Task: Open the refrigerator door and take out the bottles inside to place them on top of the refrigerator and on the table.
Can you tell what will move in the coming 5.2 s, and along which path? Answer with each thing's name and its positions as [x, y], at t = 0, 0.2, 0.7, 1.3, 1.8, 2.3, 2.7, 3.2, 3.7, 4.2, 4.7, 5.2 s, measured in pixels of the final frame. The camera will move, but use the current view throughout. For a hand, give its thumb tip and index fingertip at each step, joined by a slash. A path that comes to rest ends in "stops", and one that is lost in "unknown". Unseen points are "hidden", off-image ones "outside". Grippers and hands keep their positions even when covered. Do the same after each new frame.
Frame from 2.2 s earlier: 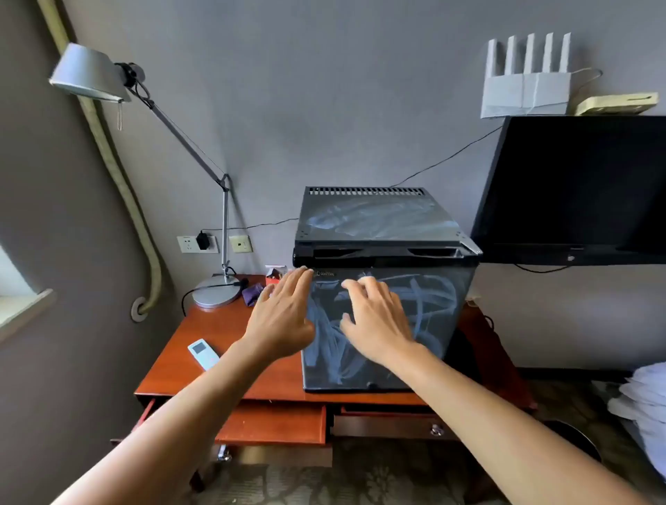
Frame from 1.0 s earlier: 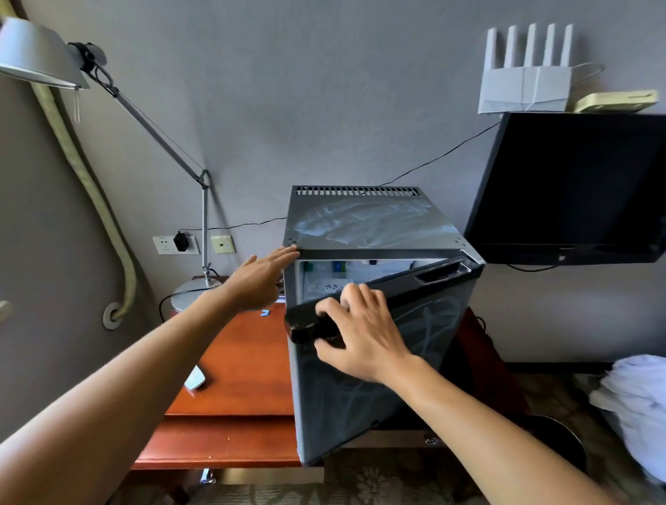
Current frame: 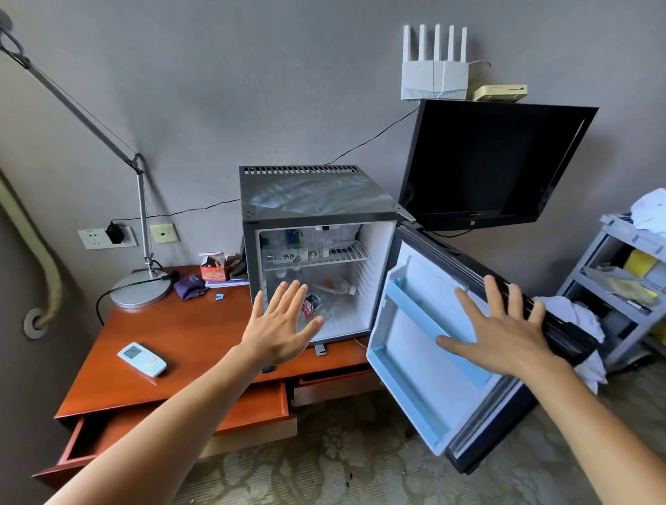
mini fridge door: [463, 349] [458, 336] stops
white-capped bottle with pale blue label: [289, 256] [289, 256] [303, 266] [318, 276] [288, 187] [274, 163] stops
green-capped bottle with blue and green label: [291, 237] [291, 237] hidden hidden hidden hidden hidden hidden [307, 276] [347, 160] [318, 152] [317, 151]
left hand: [321, 317]/[304, 281] [331, 305]/[312, 269] [316, 271]/[301, 237] [306, 297]/[305, 264] [302, 210]/[290, 181] [292, 169]/[275, 157] [296, 172]/[276, 162] [266, 263]/[261, 248] [291, 301]/[273, 275] [311, 266]/[294, 234] [300, 261]/[282, 229] [308, 316]/[294, 294]
right hand: [437, 334]/[463, 284] [420, 314]/[452, 276] [314, 271]/[321, 244] [325, 277]/[331, 242] [319, 280]/[324, 243] [324, 278]/[329, 248] [320, 281]/[322, 263] [298, 257]/[302, 248] [318, 284]/[307, 255] [327, 168]/[341, 157] [298, 154]/[319, 152] [315, 295]/[316, 286]

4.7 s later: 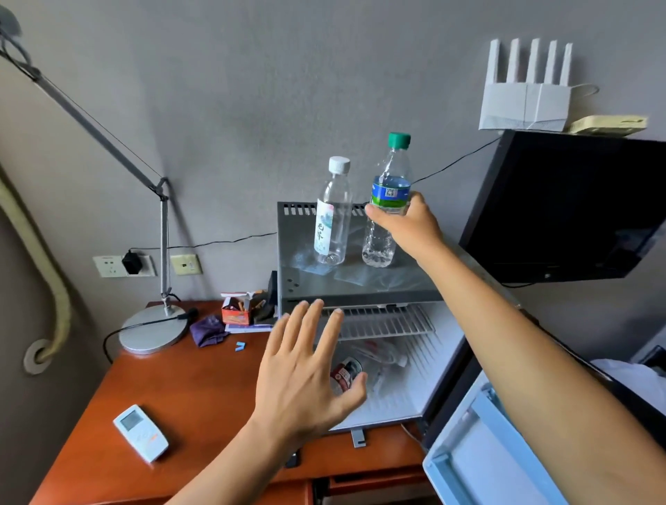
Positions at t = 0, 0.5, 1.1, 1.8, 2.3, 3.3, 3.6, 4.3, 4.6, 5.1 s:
green-capped bottle with blue and green label: [388, 202] [368, 233] stops
small white-capped water bottle: [323, 358] [323, 358] [318, 381] [311, 416] [207, 433] stops
small white-capped water bottle: hidden hidden hidden hidden hidden hidden [329, 363] [201, 340] [195, 357] [206, 377]
left hand: [363, 375]/[337, 316] [358, 429]/[337, 385] [343, 422]/[320, 387] [325, 433]/[306, 399] [219, 439]/[199, 428] [229, 447]/[189, 413] [249, 458]/[208, 415] [219, 356]/[205, 332] [208, 373]/[200, 352] [220, 384]/[196, 364]
right hand: [365, 207]/[390, 202] [364, 386]/[366, 372] [312, 347]/[315, 332] [312, 412]/[309, 381] [263, 443]/[253, 408] [328, 338]/[336, 331] [326, 356]/[334, 350] [219, 347]/[220, 321] [218, 366]/[225, 332] [226, 397]/[232, 362]

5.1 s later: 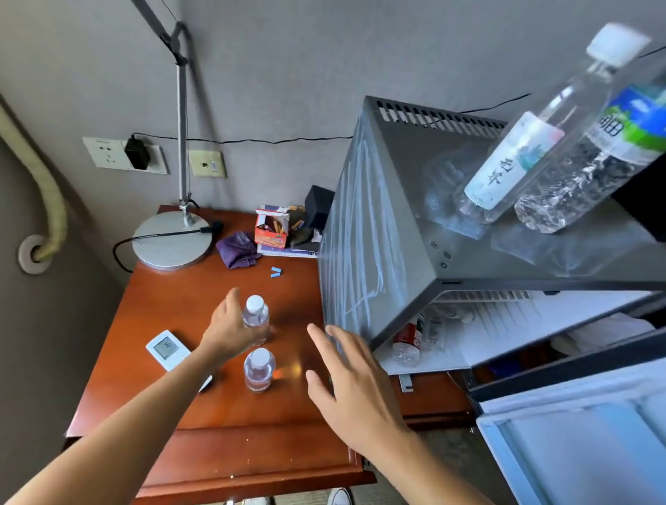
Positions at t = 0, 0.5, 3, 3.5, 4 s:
small white-capped water bottle: [256, 318] [281, 326] stops
red-capped bottle with red label: [408, 337] [408, 337] [588, 189] [473, 99] [473, 79]
clear white-capped bottle with orange logo: [450, 312] [450, 312] [363, 324] [480, 335] outside
left hand: [274, 327]/[238, 297] [356, 433]/[353, 394] outside/[613, 172] [528, 137]/[457, 73] [512, 109]/[451, 54]
right hand: [311, 371]/[313, 326] [405, 364]/[410, 334] [352, 335]/[357, 337] [498, 359]/[515, 346] outside

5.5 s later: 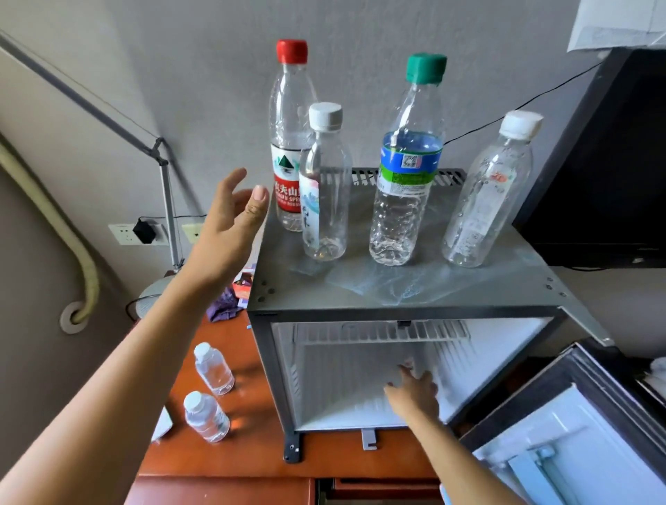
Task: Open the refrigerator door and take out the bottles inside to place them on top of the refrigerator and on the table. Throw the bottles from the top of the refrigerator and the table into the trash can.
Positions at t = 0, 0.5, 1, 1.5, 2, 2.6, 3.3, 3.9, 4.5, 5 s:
mini fridge door: [567, 443] [567, 443] [567, 443] [567, 443] [567, 443] outside [416, 438] [375, 362] [361, 368] [361, 368]
clear white-capped bottle with orange logo: [407, 370] [378, 380] hidden [585, 201] [555, 219] stops
left hand: [262, 190]/[252, 168] [195, 356]/[191, 372] [426, 459]/[398, 342] [415, 330]/[383, 247] [402, 354]/[357, 273] outside/[397, 483] outside [347, 414]/[304, 329] [458, 435]/[373, 333] [582, 190]/[581, 100]
right hand: [387, 382]/[399, 363] [380, 420]/[394, 383] [384, 441]/[384, 337] [538, 212]/[596, 195] [557, 258]/[634, 232] outside outside/[506, 388] [426, 442]/[454, 333] [449, 443]/[456, 334] outside

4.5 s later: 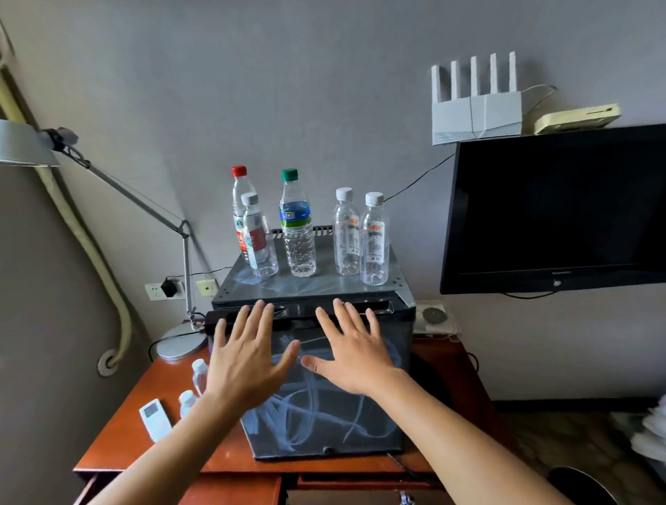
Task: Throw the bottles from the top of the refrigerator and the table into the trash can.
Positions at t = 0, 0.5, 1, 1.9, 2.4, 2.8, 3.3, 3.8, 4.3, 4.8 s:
clear white-capped bottle with orange logo: [347, 232] [347, 232] [359, 241] [659, 400] [623, 451] [583, 488] [585, 481] stops
clear white-capped bottle with orange logo: [375, 239] [375, 239] [384, 234] outside outside [614, 492] [605, 478] stops
left hand: [297, 340]/[267, 301] [355, 220]/[343, 183] [367, 197]/[364, 184] outside [626, 435]/[621, 425] [585, 485]/[578, 474] [580, 504]/[576, 497] [595, 407]/[584, 395] [548, 311]/[514, 292] [310, 286]/[285, 264]
right hand: [303, 354]/[321, 304] [383, 192]/[394, 169] [375, 195]/[387, 192] outside outside outside outside [619, 419]/[620, 406] [547, 317]/[542, 292] [339, 264]/[338, 238]

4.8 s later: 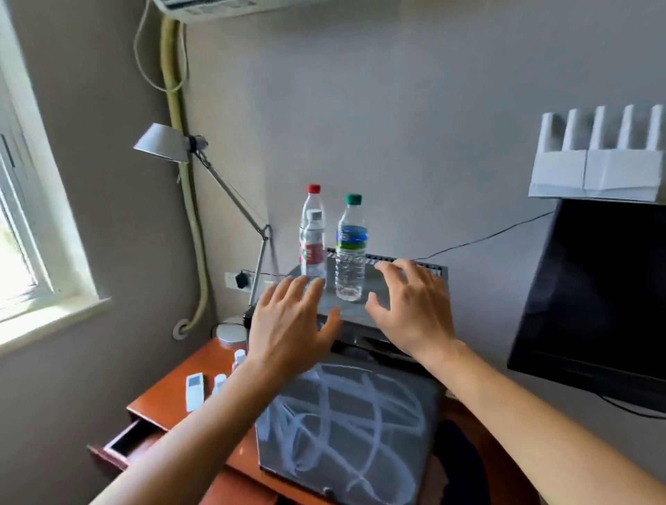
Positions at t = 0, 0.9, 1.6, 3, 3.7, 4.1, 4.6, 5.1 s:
white-capped bottle with pale blue label: [313, 248] [353, 253] outside outside hidden hidden hidden hidden
green-capped bottle with blue and green label: [351, 249] [396, 256] outside outside outside hidden hidden hidden
red-capped bottle with red label: [312, 221] [312, 221] [312, 221] [312, 221] [312, 221] [312, 221] [312, 221] [320, 235]
left hand: [337, 309]/[322, 281] [365, 222]/[361, 211] outside outside outside [539, 480]/[498, 416] [236, 310]/[235, 289] [253, 295]/[253, 272]
right hand: [373, 296]/[381, 270] [401, 210]/[415, 202] outside outside outside outside/[581, 463] [299, 240]/[311, 215] [325, 201]/[334, 194]

